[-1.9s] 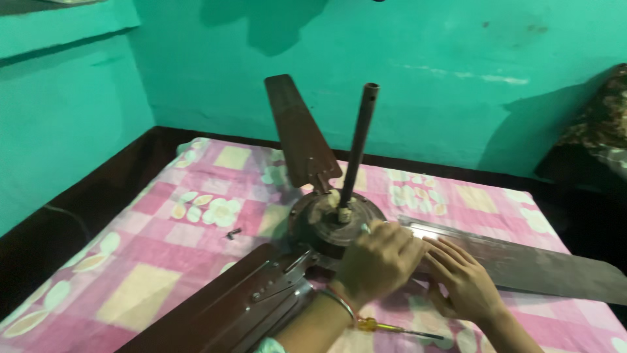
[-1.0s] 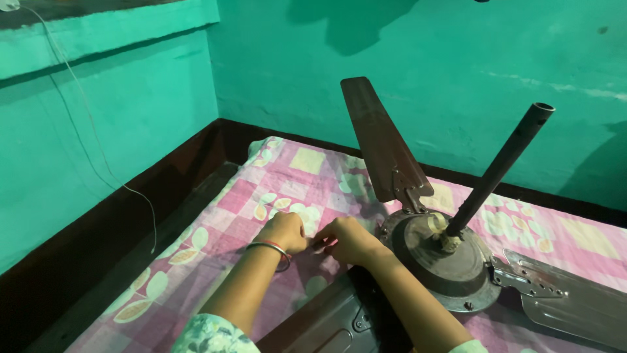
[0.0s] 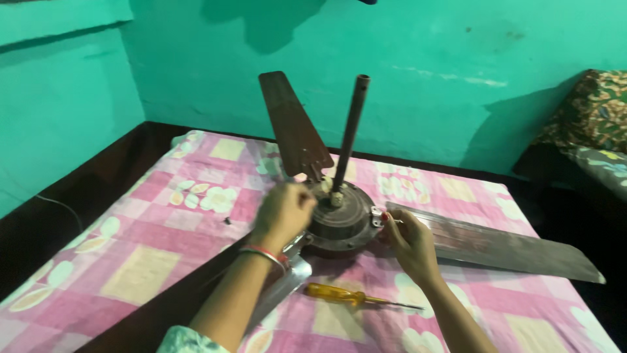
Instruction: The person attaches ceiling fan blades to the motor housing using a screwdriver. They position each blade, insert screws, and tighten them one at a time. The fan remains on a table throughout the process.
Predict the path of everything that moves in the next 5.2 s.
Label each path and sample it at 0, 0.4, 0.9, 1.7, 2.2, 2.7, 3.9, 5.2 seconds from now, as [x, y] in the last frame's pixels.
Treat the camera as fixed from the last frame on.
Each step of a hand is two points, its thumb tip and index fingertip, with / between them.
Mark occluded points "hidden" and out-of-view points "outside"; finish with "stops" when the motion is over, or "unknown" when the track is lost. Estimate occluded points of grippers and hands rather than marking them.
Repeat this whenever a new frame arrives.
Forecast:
yellow-handled screwdriver: [361, 298] [367, 304] [387, 302] [386, 300] [389, 301] [384, 284] [386, 158] [404, 152]
left hand: [313, 199]/[309, 199] [347, 302]/[351, 289] [393, 306]/[387, 296] [388, 305]/[380, 290] [388, 305]/[384, 291] [381, 287]/[378, 274] [407, 142]/[399, 112] [420, 149]/[416, 112]
right hand: [384, 219]/[379, 218] [408, 233]/[405, 225] [388, 217]/[387, 209] [386, 214]/[381, 208] [385, 215]/[381, 209] [382, 214]/[380, 207] [377, 216]/[377, 210] [376, 219]/[376, 214]

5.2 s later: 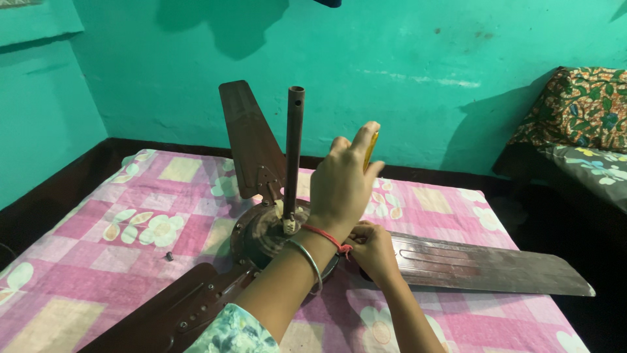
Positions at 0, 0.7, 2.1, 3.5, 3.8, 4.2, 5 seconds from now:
left hand: [377, 166]/[371, 125] [366, 164]/[362, 124] [373, 164]/[372, 125] [379, 159]/[381, 123] [379, 160]/[381, 125] [377, 162]/[382, 121] [382, 169]/[385, 129]
right hand: [339, 242]/[339, 235] [338, 237]/[339, 230] [341, 241]/[341, 239] [342, 244]/[341, 237] [338, 245]/[339, 235] [396, 235]/[408, 221] [438, 259]/[442, 258]

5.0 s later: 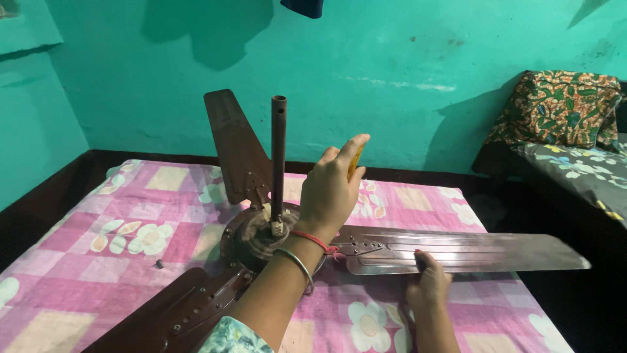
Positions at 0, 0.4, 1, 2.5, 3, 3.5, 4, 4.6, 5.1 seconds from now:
yellow-handled screwdriver: [351, 175] [349, 170] [348, 170] [342, 172] [339, 168] [341, 154] [338, 172] [345, 166] [351, 152]
brown metal fan blade: [458, 252] [475, 250] stops
left hand: [363, 170]/[365, 132] [356, 164]/[356, 128] [358, 164]/[356, 130] [353, 161]/[352, 128] [349, 161]/[342, 128] [347, 148]/[348, 117] [349, 157]/[344, 128] [356, 157]/[352, 129] [354, 159]/[350, 123]
right hand: [420, 253]/[423, 252] [422, 255]/[431, 254] [419, 265]/[420, 260] [421, 255]/[444, 249] stops

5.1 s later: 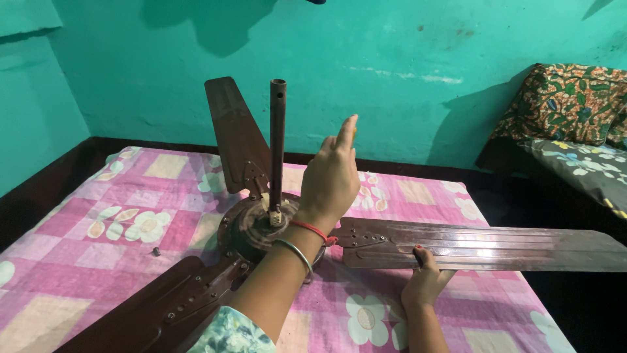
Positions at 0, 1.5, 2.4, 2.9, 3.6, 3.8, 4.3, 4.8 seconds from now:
yellow-handled screwdriver: [353, 142] [349, 157] [348, 153] [348, 158] [350, 159] [345, 176] [335, 299] [320, 322]
left hand: [355, 149]/[352, 112] [362, 147]/[362, 114] [354, 149]/[356, 113] [354, 159]/[355, 116] [358, 159]/[360, 115] [354, 175]/[358, 130] [348, 292]/[378, 251] [327, 258]/[321, 228]
right hand: [422, 249]/[446, 243] [422, 248]/[447, 243] [420, 248]/[447, 243] [418, 245]/[415, 238] [411, 243]/[406, 238] [408, 239]/[402, 236] [407, 238]/[401, 241] [399, 246]/[399, 244]

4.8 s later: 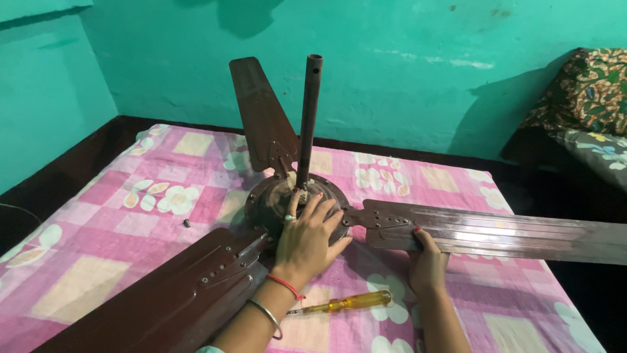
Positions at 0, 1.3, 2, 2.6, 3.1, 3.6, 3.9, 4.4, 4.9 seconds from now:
brown metal fan blade: [502, 233] [496, 233] [498, 234] [501, 234] [500, 233] [477, 232] stops
left hand: [350, 238]/[344, 209] [348, 233]/[343, 215] [348, 233]/[342, 216] [348, 235]/[343, 215] [344, 243]/[341, 217] [230, 181]/[225, 188] [167, 233]/[162, 217] [167, 244]/[166, 227] [163, 247]/[165, 224]
right hand: [420, 232]/[419, 230] [417, 228]/[410, 224] [416, 231]/[411, 228] [412, 233]/[407, 226] [410, 231]/[477, 248] [293, 209]/[320, 166] [214, 209]/[210, 190] [192, 234]/[180, 219] [192, 234]/[183, 218]

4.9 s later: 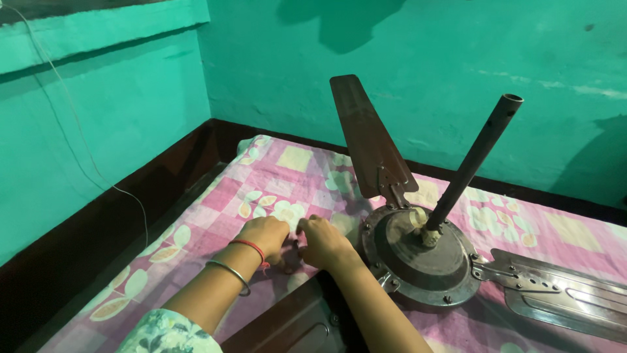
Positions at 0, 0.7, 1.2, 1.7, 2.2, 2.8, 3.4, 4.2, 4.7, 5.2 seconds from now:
yellow-handled screwdriver: outside outside outside outside outside [442, 351] [424, 331] [477, 317] [494, 222] [496, 210]
small dark screw: [298, 242] [309, 215] hidden hidden hidden hidden hidden hidden hidden hidden
left hand: [278, 262]/[280, 239] [284, 268]/[280, 239] [296, 268]/[282, 252] [310, 235]/[310, 230] outside/[523, 349] outside [476, 330]/[477, 313] [518, 326]/[514, 292] [542, 221]/[526, 159] [551, 207]/[541, 157]
right hand: [305, 253]/[298, 236] [310, 221]/[309, 218] [469, 265]/[473, 252] [503, 310]/[498, 293] [512, 312]/[515, 296] [525, 305]/[523, 291] [525, 309]/[523, 295] [521, 310]/[521, 297] [512, 306]/[512, 293] [508, 298]/[510, 284]

